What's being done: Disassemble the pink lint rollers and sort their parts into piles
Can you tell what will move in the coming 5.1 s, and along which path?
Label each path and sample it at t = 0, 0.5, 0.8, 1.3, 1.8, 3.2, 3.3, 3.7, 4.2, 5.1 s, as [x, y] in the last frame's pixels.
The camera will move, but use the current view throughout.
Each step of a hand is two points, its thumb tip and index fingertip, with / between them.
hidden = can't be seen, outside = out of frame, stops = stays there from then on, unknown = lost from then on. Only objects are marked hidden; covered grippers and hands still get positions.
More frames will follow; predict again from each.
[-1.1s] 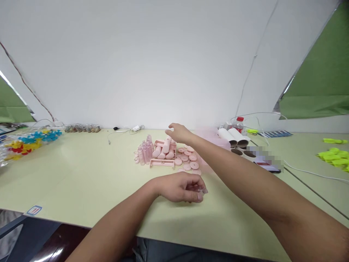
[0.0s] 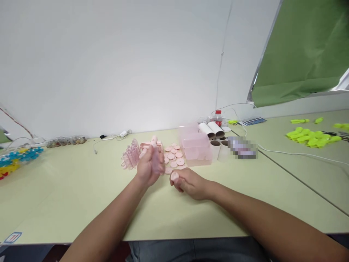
translucent pink roller handle: [156, 159] [109, 149] [115, 153] [116, 146] [128, 157] hidden hidden hidden hidden hidden
small pink handle plug with loop: [174, 176] [171, 183] [172, 185] [171, 186] [171, 186] [168, 185] [168, 183] [144, 174] [122, 166] [123, 165]
left hand: [156, 145]/[161, 152] [106, 135]/[105, 142] [115, 148]/[112, 150] [114, 141]/[110, 143] [130, 162]/[125, 161] [151, 156]/[148, 158] [170, 178]/[168, 176] [140, 181]/[140, 183] [121, 168]/[117, 171] [124, 170]/[118, 175]
right hand: [175, 178]/[175, 187] [168, 190]/[161, 180] [169, 192]/[162, 185] [169, 192]/[162, 183] [169, 192]/[163, 185] [166, 190]/[180, 191] [166, 192]/[178, 193] [166, 198]/[165, 197] [166, 196]/[163, 194] [165, 197]/[160, 195]

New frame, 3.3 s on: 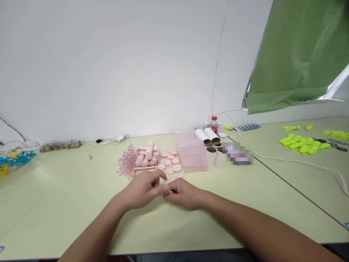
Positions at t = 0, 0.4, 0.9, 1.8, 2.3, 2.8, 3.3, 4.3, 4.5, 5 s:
small pink handle plug with loop: [165, 191] [141, 181] [119, 172] [119, 171] hidden hidden hidden hidden hidden hidden
white lint paper roll: [212, 135] [212, 135] [212, 135] [212, 135] [212, 135] [213, 135] [212, 134] [224, 122] [213, 144] [195, 162]
left hand: [167, 185]/[166, 183] [137, 187]/[136, 190] [117, 174]/[114, 177] [121, 176]/[114, 181] [145, 165]/[136, 177] [167, 164]/[160, 169] [179, 187]/[176, 188] [175, 182]/[172, 185] [173, 182]/[172, 187] [173, 167]/[175, 169]
right hand: [163, 200]/[176, 201] [163, 206]/[162, 204] [162, 204]/[160, 202] [162, 205]/[157, 203] [213, 133]/[209, 130] [215, 136]/[220, 136] [215, 138]/[218, 144] [233, 136]/[231, 131] [229, 140]/[219, 137] [208, 154]/[203, 151]

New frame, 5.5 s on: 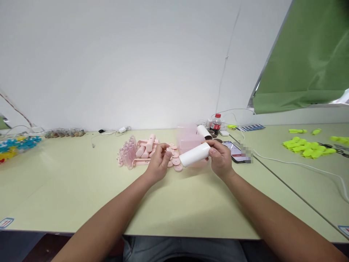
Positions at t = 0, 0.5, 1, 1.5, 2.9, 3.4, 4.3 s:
white lint paper roll: [195, 154] [193, 148] [187, 149] [187, 148] [186, 148] [186, 146] [195, 156]
round pink end cap: [166, 151] [171, 148] [171, 148] [171, 148] [170, 145] [171, 141] hidden
left hand: [170, 151]/[170, 148] [169, 150]/[167, 155] [171, 152]/[169, 144] [172, 152]/[170, 144] [169, 152]/[169, 142] [174, 158]/[170, 141] [167, 156]/[172, 156]
right hand: [208, 148]/[203, 146] [207, 147]/[203, 144] [200, 151]/[198, 146] [200, 150]/[197, 145] [195, 151]/[192, 145] [194, 150]/[193, 144] [185, 164]/[184, 153]

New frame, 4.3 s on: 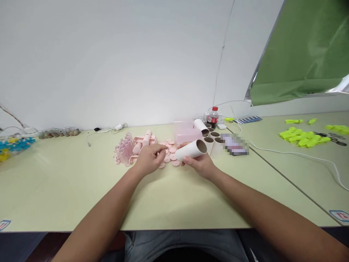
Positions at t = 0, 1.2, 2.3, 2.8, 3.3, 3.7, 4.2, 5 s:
white lint paper roll: [191, 151] [178, 164] [177, 169] [175, 166] [175, 169] [176, 171] [176, 170] [177, 165]
round pink end cap: hidden [165, 144] [177, 156] [179, 159] [179, 167] [180, 170] [180, 169] [181, 161]
pink roller frame: [134, 159] [134, 159] [134, 159] [136, 158] [137, 157] [138, 156] [162, 161] [163, 227]
left hand: [163, 152]/[169, 151] [166, 146]/[167, 138] [173, 156]/[175, 154] [154, 141]/[157, 144] [154, 161]/[155, 156] [146, 168]/[148, 173] [164, 164]/[165, 160] [164, 170]/[168, 167]
right hand: [182, 158]/[180, 148] [176, 178]/[180, 172] [173, 176]/[173, 172] [175, 162]/[168, 163] [178, 169]/[168, 165] [177, 175]/[168, 167] [178, 172]/[168, 167] [178, 162]/[173, 160]

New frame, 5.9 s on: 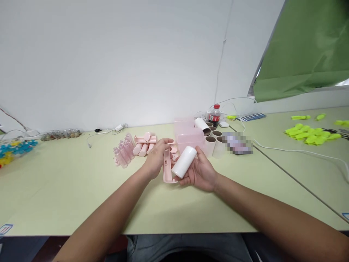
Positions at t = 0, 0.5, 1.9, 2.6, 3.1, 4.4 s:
white lint paper roll: [184, 162] [177, 172] [181, 179] [180, 179] [184, 174] [185, 165]
round pink end cap: [191, 148] [183, 155] hidden hidden hidden hidden
pink roller frame: [168, 166] [168, 176] [179, 172] [177, 168] [178, 168] [177, 165]
left hand: [170, 145]/[174, 141] [171, 153]/[176, 145] [183, 169]/[188, 162] [182, 168]/[187, 159] [182, 171]/[186, 158] [180, 158]/[177, 154]
right hand: [194, 147]/[174, 160] [185, 153]/[166, 169] [183, 159]/[171, 174] [183, 159]/[169, 172] [185, 161]/[177, 172] [190, 152]/[174, 160]

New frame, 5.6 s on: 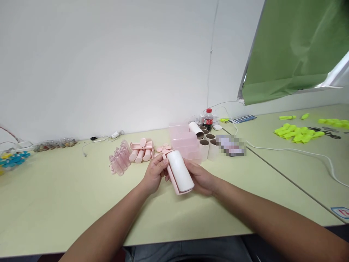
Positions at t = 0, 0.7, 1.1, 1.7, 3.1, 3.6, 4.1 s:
white lint paper roll: [181, 172] [181, 168] [186, 166] [185, 166] [182, 176] stops
pink roller frame: [173, 177] [176, 174] [180, 171] [181, 172] [183, 185] stops
translucent pink roller handle: hidden hidden hidden hidden [177, 157] [194, 160] [192, 160]
left hand: [170, 160]/[171, 164] [173, 160]/[167, 167] [177, 165]/[173, 170] [180, 171]/[172, 174] [163, 148]/[160, 155] [171, 164]/[172, 165] [168, 163]/[169, 164]
right hand: [182, 158]/[169, 162] [176, 177]/[173, 161] [180, 168]/[176, 159] [179, 167]/[175, 158] [179, 175]/[175, 151] [184, 164]/[182, 161] [184, 161]/[184, 162]

